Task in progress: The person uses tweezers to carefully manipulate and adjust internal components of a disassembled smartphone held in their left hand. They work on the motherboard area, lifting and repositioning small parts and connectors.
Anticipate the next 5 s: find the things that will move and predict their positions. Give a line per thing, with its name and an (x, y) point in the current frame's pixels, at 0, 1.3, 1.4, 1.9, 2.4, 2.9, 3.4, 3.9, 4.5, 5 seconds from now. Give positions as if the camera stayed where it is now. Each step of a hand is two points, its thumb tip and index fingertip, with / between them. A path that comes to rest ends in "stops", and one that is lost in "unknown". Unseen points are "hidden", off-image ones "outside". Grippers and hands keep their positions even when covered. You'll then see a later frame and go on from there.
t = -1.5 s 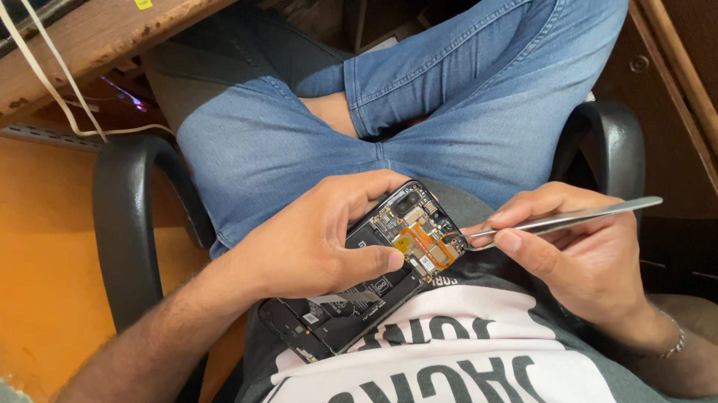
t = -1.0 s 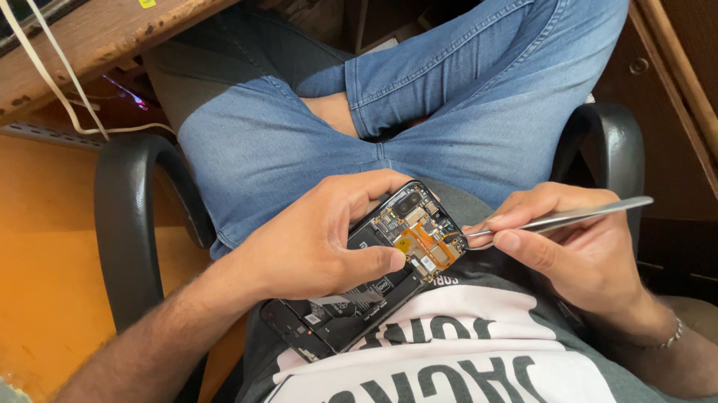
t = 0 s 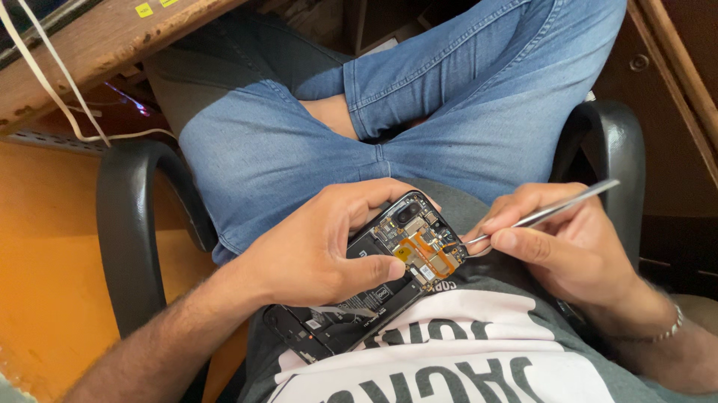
metal tweezers: (542, 214) (689, 189) (653, 193) (512, 224) (538, 180) (616, 168) (558, 213) (554, 204) (529, 202) (521, 203)
right hand: (503, 237)/(492, 231) (680, 200)/(612, 220) (609, 202)/(562, 214) (448, 241)/(452, 217) (490, 206)/(485, 189) (686, 162)/(611, 169) (534, 233)/(512, 220) (531, 224)/(511, 214) (519, 220)/(502, 218) (518, 222)/(501, 223)

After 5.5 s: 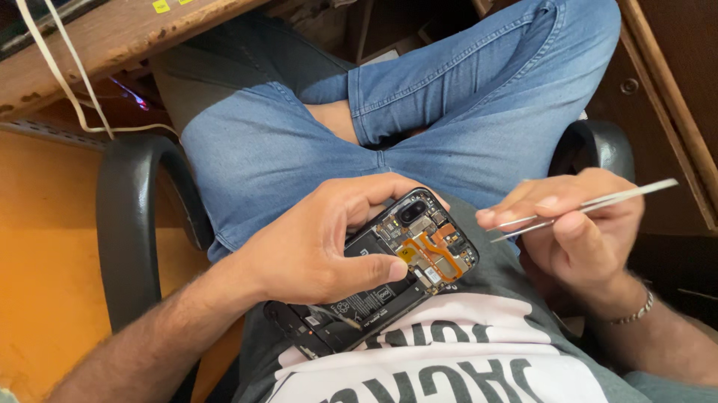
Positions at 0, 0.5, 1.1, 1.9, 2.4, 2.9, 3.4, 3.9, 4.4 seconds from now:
opened black smartphone: (374, 275) (397, 256) (405, 270) (415, 263) (417, 264) (402, 259) (398, 259) (404, 260) (402, 263)
metal tweezers: (583, 208) (675, 192) (621, 151) (589, 93) (545, 103) (623, 116) (622, 144) (571, 115) (546, 114)
left hand: (407, 276)/(440, 213) (402, 254)/(402, 136) (414, 251)/(392, 147) (422, 253)/(407, 148) (423, 254)/(410, 157) (410, 244)/(386, 149) (406, 239)/(380, 147) (410, 246)/(391, 151) (414, 247)/(395, 151)
right hand: (570, 223)/(538, 210) (651, 203)/(614, 154) (557, 161)/(530, 145) (542, 130)/(524, 137) (525, 125)/(504, 145) (587, 130)/(564, 113) (558, 156)/(537, 139) (546, 126)/(526, 144) (535, 121)/(518, 141)

